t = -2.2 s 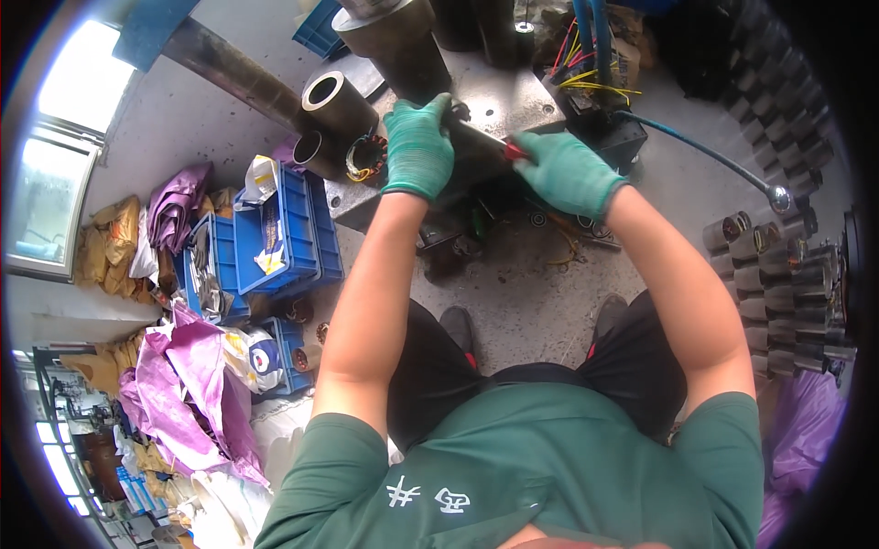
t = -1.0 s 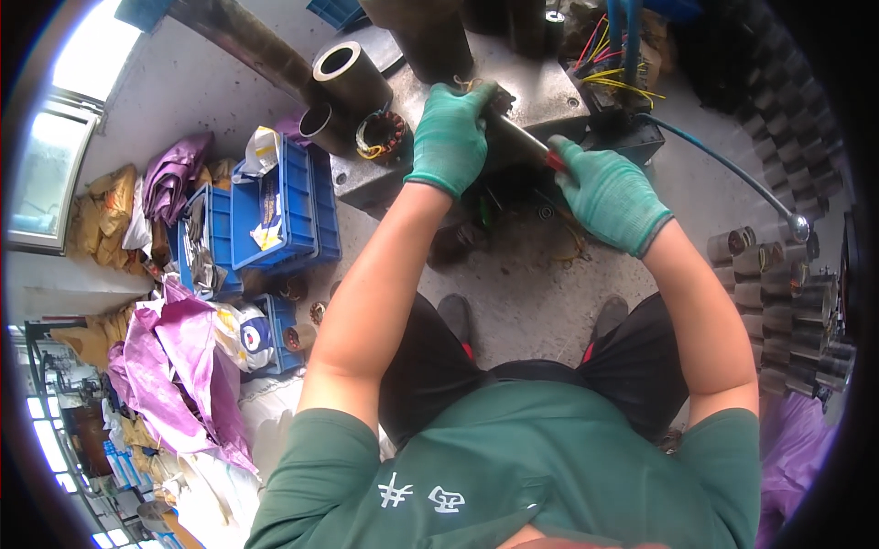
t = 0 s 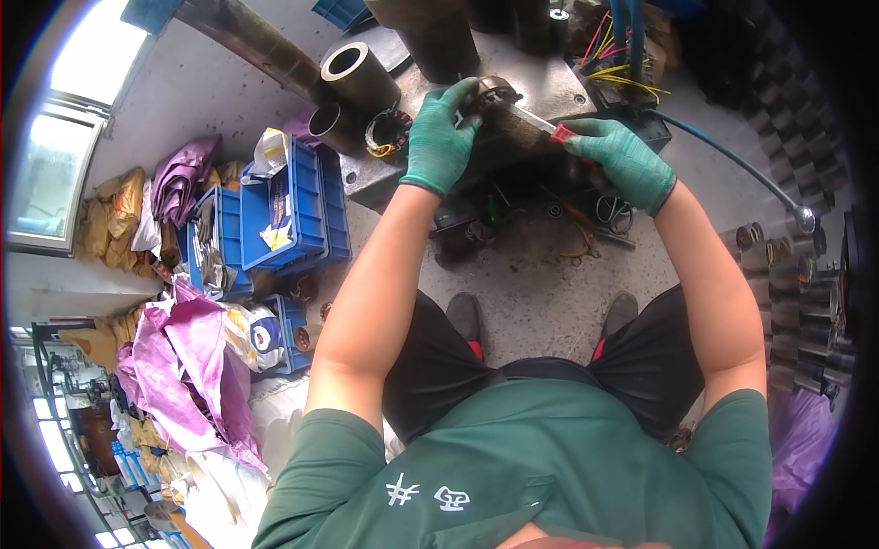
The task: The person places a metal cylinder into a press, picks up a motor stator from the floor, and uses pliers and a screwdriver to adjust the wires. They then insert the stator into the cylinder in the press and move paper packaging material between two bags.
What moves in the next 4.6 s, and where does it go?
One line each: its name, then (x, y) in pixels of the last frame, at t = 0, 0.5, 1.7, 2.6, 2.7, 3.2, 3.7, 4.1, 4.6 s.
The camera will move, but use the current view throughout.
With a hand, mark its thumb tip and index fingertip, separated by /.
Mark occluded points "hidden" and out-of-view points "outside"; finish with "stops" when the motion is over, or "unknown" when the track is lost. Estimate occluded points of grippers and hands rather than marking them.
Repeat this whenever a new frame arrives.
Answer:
motor stator with copper windings: (490, 96) (487, 92) (493, 104) (580, 176) (578, 170) (544, 157) outside outside outside
red-handled blade tool: (544, 126) (531, 129) (548, 295) stops
left hand: (478, 121)/(475, 83) (477, 108)/(477, 76) (472, 129)/(457, 86) (530, 206)/(560, 192) (516, 191)/(548, 162) (552, 186)/(533, 103) outside outside outside
right hand: (567, 143)/(556, 131) (552, 151)/(550, 128) (581, 266)/(586, 245) (612, 168)/(573, 169) (614, 174)/(573, 160) (582, 173)/(560, 142) (558, 198)/(540, 190) (544, 247)/(532, 233) (546, 278)/(556, 254)

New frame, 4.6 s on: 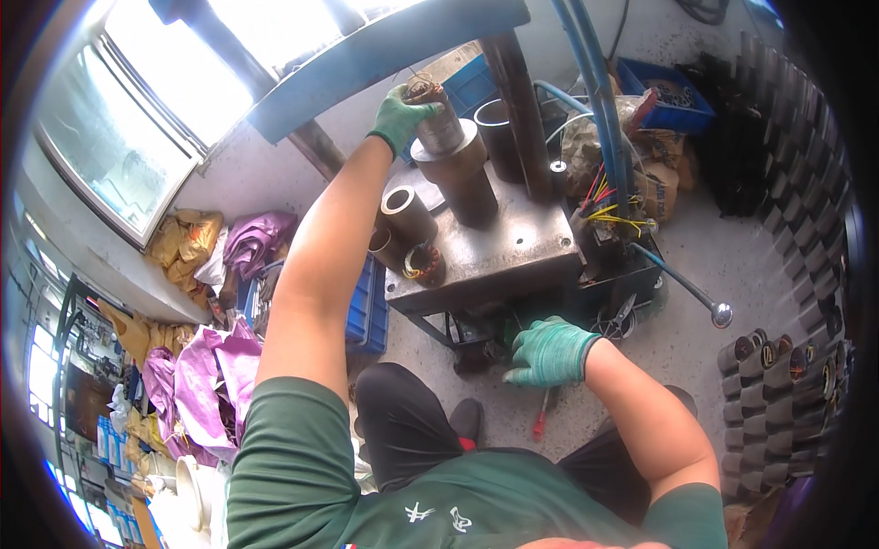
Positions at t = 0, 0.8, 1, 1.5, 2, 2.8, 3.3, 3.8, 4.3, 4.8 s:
shiny metal cylinder sleeve: hidden hidden hidden hidden hidden (417, 464) (417, 465) (367, 422) (351, 287) (352, 95)
blue press lever with chrome knob: (680, 279) (680, 279) (680, 279) (680, 279) (680, 279) (680, 279) (672, 244) (659, 206) (650, 218) hidden
left hand: (443, 106)/(421, 86) (442, 107)/(419, 92) (441, 110)/(416, 92) (438, 104)/(420, 96) (411, 114)/(385, 105) (413, 453)/(396, 445) (432, 471)/(412, 465) (349, 425)/(354, 427) (298, 226)/(315, 201) (343, 78)/(347, 86)
right hand: (511, 380)/(529, 365) (531, 366)/(545, 354) (533, 357)/(547, 345) (542, 353)/(552, 339) (548, 347)/(552, 330) (739, 282)/(732, 252) (732, 225)/(755, 203) (688, 148)/(736, 125) (676, 154)/(724, 131) (668, 159)/(717, 134)

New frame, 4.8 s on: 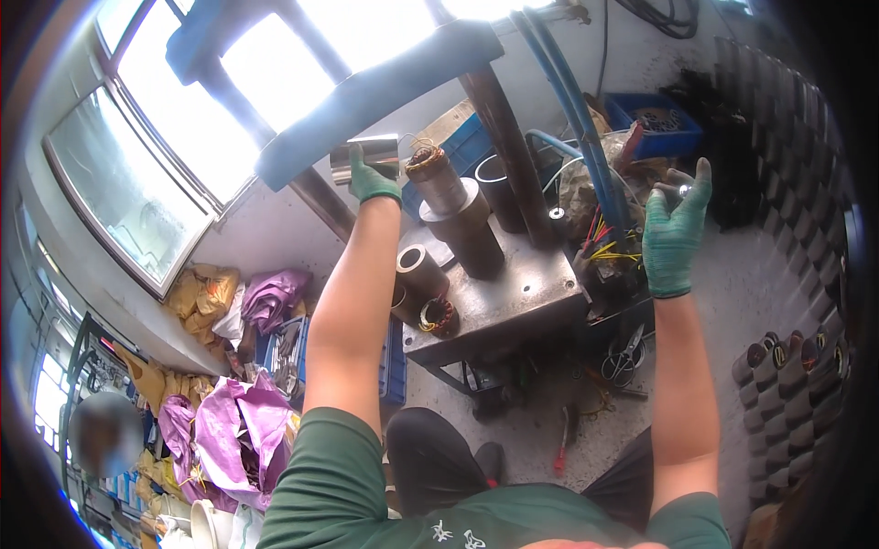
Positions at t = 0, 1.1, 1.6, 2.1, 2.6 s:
shiny metal cylinder sleeve: (364, 159) (411, 133) (412, 135) stops
blue press lever with chrome knob: hidden (658, 260) (656, 263) (659, 282) (661, 311)
left hand: (354, 143)/(358, 150) (424, 120)/(399, 120) (426, 126)/(397, 127) (510, 301)/(509, 287) (567, 366)/(564, 360)
right hand: (656, 193)/(698, 158) (668, 186)/(668, 171) (663, 196)/(660, 182) (685, 268)/(686, 258) (685, 380)/(691, 366)

